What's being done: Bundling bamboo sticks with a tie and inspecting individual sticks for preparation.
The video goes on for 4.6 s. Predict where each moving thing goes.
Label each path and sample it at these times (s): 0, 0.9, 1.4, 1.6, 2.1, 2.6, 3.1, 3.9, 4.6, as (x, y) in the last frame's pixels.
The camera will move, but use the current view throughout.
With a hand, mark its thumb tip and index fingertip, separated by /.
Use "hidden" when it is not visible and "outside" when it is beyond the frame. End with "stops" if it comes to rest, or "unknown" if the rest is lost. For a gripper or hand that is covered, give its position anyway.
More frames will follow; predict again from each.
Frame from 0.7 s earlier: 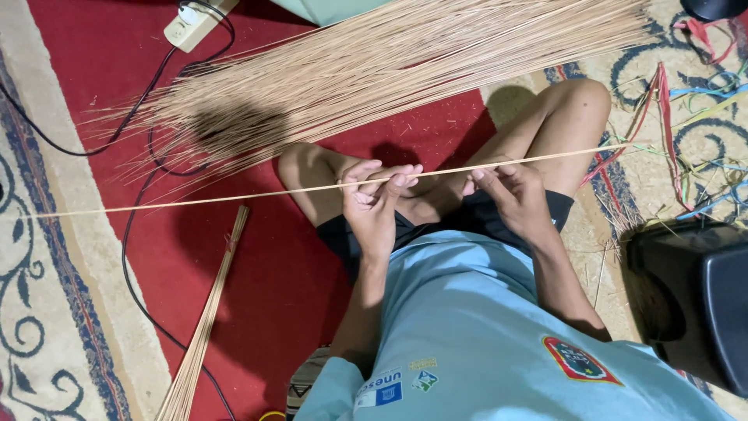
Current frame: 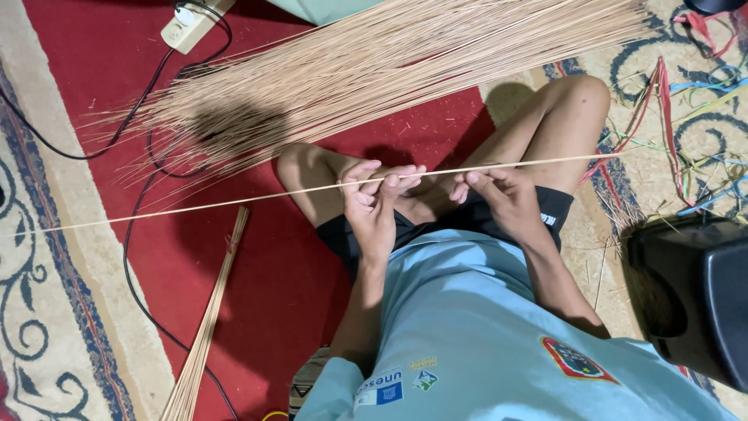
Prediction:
single thin bamboo stick: (318, 188) (329, 205) (334, 183) (330, 184) (309, 188) (304, 188) (300, 191) (309, 194) (286, 195)
left hand: (392, 175)/(376, 160) (394, 181)/(382, 170) (360, 174)/(348, 165) (363, 174)/(353, 165) (391, 169)/(376, 162) (389, 166)/(377, 157) (381, 170)/(369, 162) (397, 174)/(385, 163) (392, 175)/(384, 165)
right hand: (464, 173)/(452, 179) (470, 172)/(466, 176) (547, 135)/(542, 153) (509, 156)/(504, 115) (497, 147)/(486, 141) (509, 149)/(494, 135) (499, 144)/(493, 140) (515, 144)/(505, 139) (485, 162)/(476, 133)

